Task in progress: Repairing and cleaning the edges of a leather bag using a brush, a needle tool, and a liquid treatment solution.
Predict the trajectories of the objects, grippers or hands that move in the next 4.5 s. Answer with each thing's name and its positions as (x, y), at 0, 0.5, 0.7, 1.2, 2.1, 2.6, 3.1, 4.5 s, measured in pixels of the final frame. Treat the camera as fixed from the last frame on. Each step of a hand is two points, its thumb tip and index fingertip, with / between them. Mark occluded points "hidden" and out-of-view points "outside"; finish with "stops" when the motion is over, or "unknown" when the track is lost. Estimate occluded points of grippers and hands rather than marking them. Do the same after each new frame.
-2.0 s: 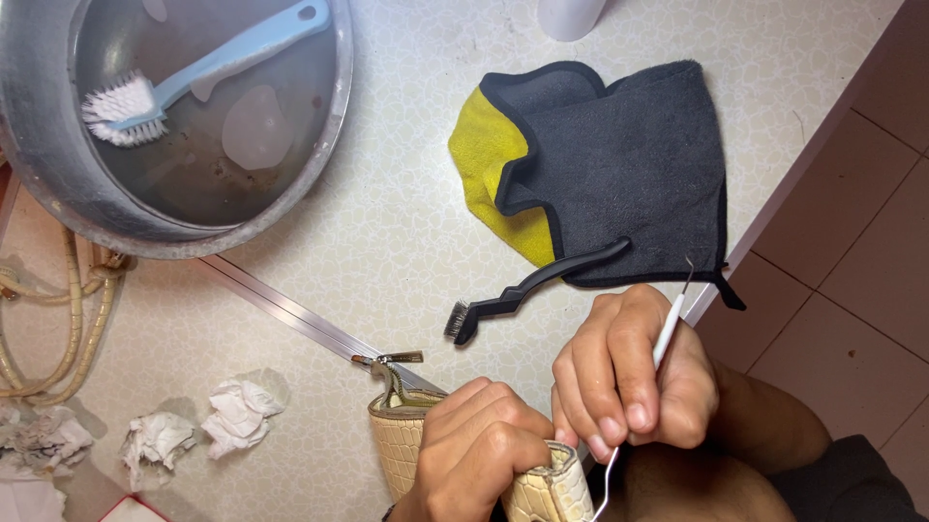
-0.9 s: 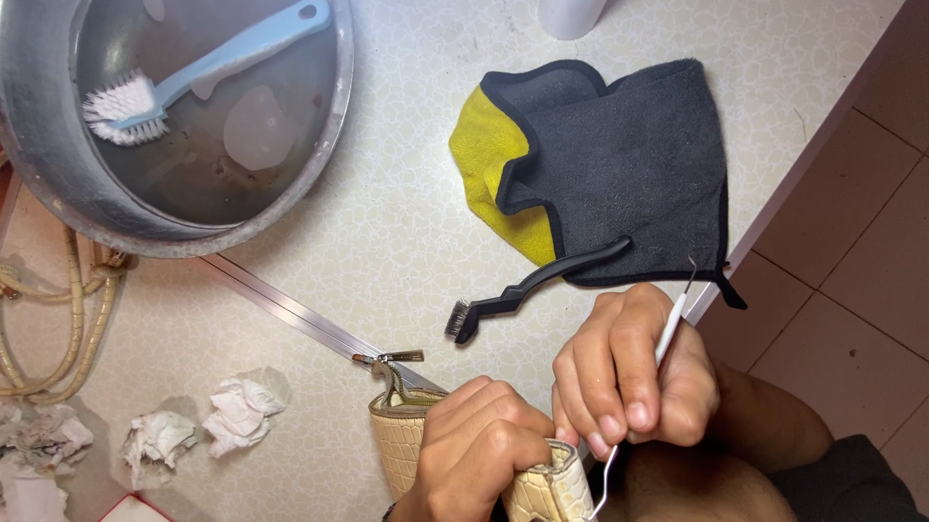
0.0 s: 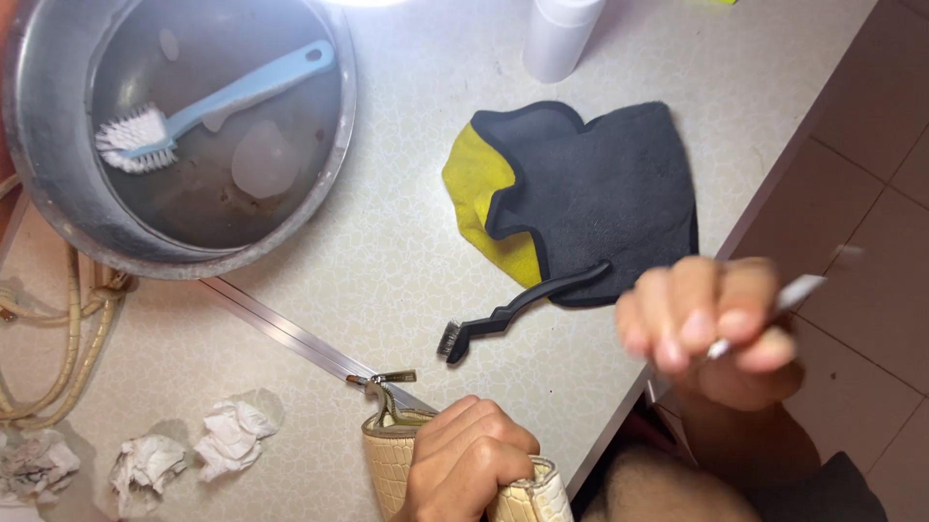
cream crocodile-pattern leather bag: (457, 476) (460, 492) (461, 485) (462, 491) (461, 495) (461, 499) (454, 498) (459, 481)
white-handled metal pick tool: (755, 322) (642, 1) (837, 319) (684, 445) (702, 443) (725, 18) (870, 17) (647, 378)
white pump bottle: (560, 35) (569, 10) (707, 274) (632, 476) (643, 475) (640, 34) (565, 38) (565, 38)
left hand: (524, 462)/(521, 483) (528, 473)/(524, 491) (532, 467)/(530, 486) (535, 482)/(530, 486) (534, 482)/(523, 490) (522, 501)/(525, 504) (515, 491)/(517, 502) (518, 463)/(518, 487)
right hand: (745, 360)/(724, 329) (540, 38)/outside (679, 285)/(819, 207) outside/(625, 514) outside (599, 60)/outside outside/(822, 37) (628, 417)/(626, 398)

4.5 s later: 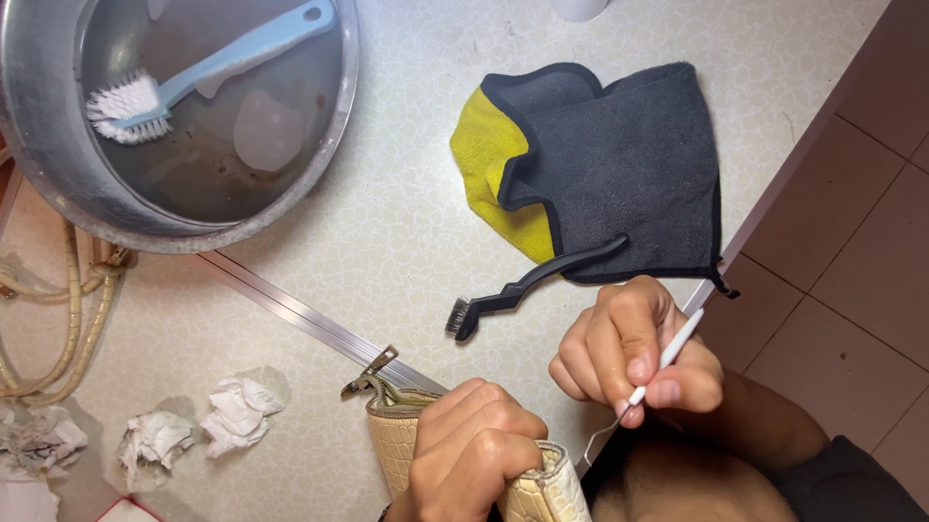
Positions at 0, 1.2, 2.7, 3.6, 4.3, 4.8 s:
white-handled metal pick tool: (665, 360) (655, 396) (661, 395) (657, 382) stops
left hand: (530, 447)/(529, 471) (537, 447)/(533, 468) (539, 447)/(535, 469) (553, 455)/(546, 465) (551, 451)/(542, 467) (551, 460)/(543, 464)
right hand: (644, 400)/(643, 380) (631, 445)/(637, 417) (658, 454)/(653, 437) (644, 450)/(645, 418) stops

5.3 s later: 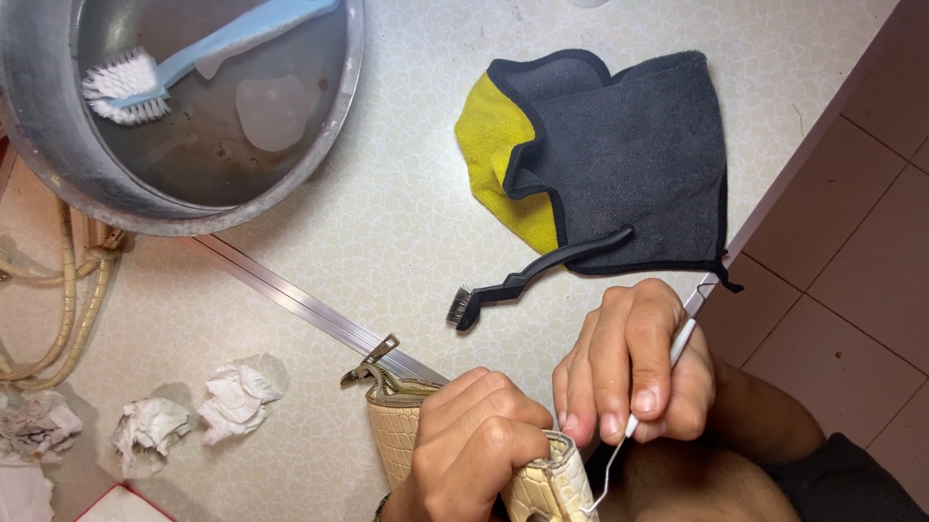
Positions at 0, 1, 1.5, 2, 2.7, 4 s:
left hand: (546, 446)/(542, 462) (550, 446)/(542, 458) (554, 445)/(544, 457) (561, 455)/(547, 459) (558, 464)/(545, 458) (550, 451)/(541, 461)

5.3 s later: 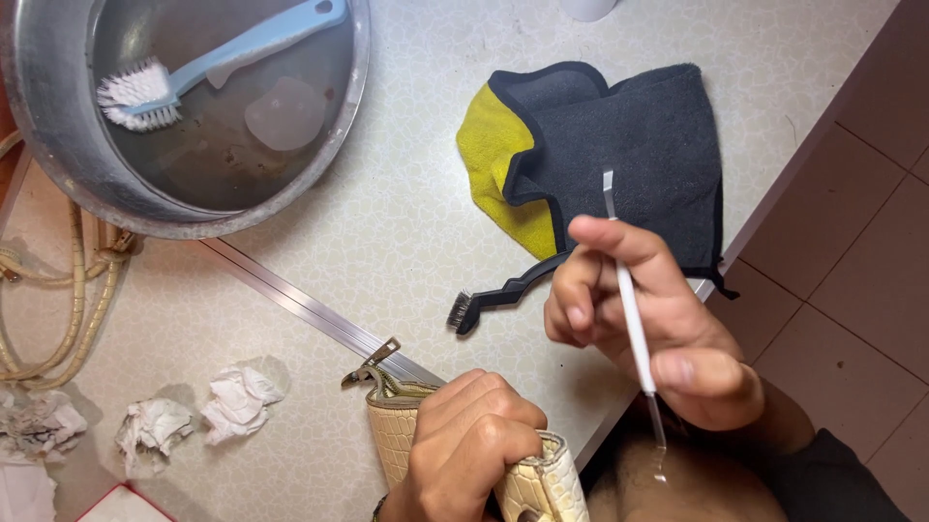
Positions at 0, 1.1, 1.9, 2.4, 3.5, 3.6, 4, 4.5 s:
white-handled metal pick tool: (634, 326) (601, 329) (607, 335) (613, 325) stops
left hand: (531, 451)/(530, 465) (541, 447)/(538, 460) (549, 455)/(551, 468) (560, 456)/(555, 465) (547, 447)/(540, 457) stops
right hand: (650, 367)/(584, 236) (628, 389)/(603, 372) (614, 436)/(603, 363) (615, 415)/(602, 335) (620, 462)/(600, 398) (620, 461)/(599, 394) (605, 436)/(601, 379) (599, 433)/(599, 375)

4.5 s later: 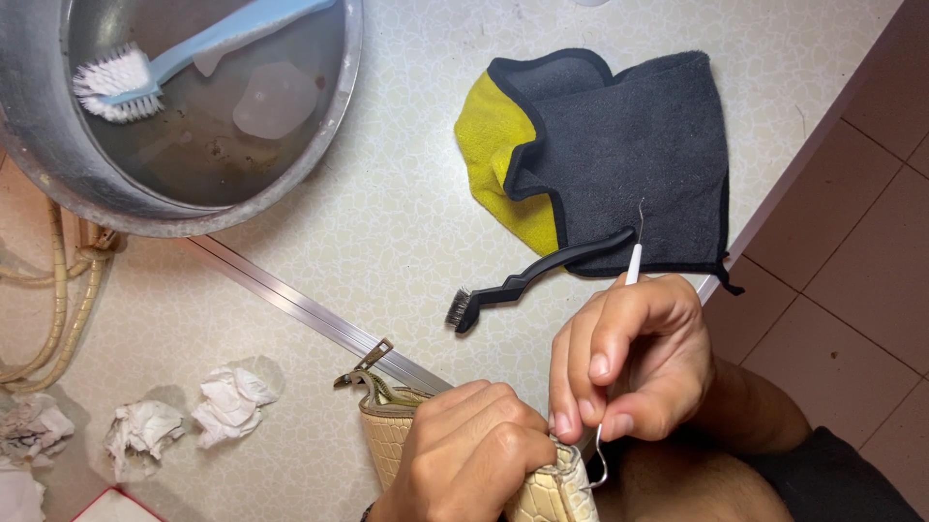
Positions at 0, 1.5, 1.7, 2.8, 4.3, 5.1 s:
cream crocodile-pattern leather bag: (470, 465) (469, 469) (469, 469) (470, 467) (469, 468) outside
white-handled metal pick tool: (621, 331) (619, 329) (617, 328) (627, 321) (609, 311) (669, 274)
left hand: (550, 452)/(542, 460) (553, 455)/(546, 463) (549, 454)/(545, 461) (550, 451)/(545, 461) (550, 456)/(540, 466) outside/(296, 499)
right hand: (604, 439)/(603, 378) (605, 432)/(604, 375) (604, 433)/(600, 371) (614, 425)/(642, 368) (591, 406)/(596, 376) (556, 317)/(579, 310)

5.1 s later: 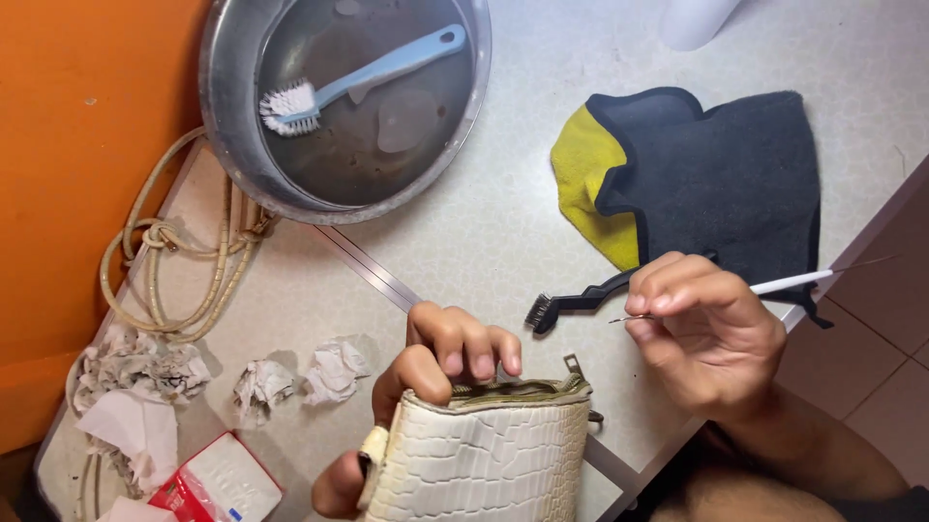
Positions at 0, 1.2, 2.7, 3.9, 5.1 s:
cream crocodile-pattern leather bag: (479, 461) (472, 478) (554, 412) (573, 431) (571, 431)
white-handled metal pick tool: (755, 289) (735, 277) (698, 332) (681, 337) (680, 339)
left hand: (339, 457)/(425, 422) outside/(379, 466) (565, 417)/(559, 461) (608, 447)/(597, 488) (611, 443)/(597, 488)
right hand: (638, 322)/(662, 315) (636, 302)/(651, 291) (656, 441)/(696, 430) (669, 430)/(701, 440) (662, 431)/(703, 450)

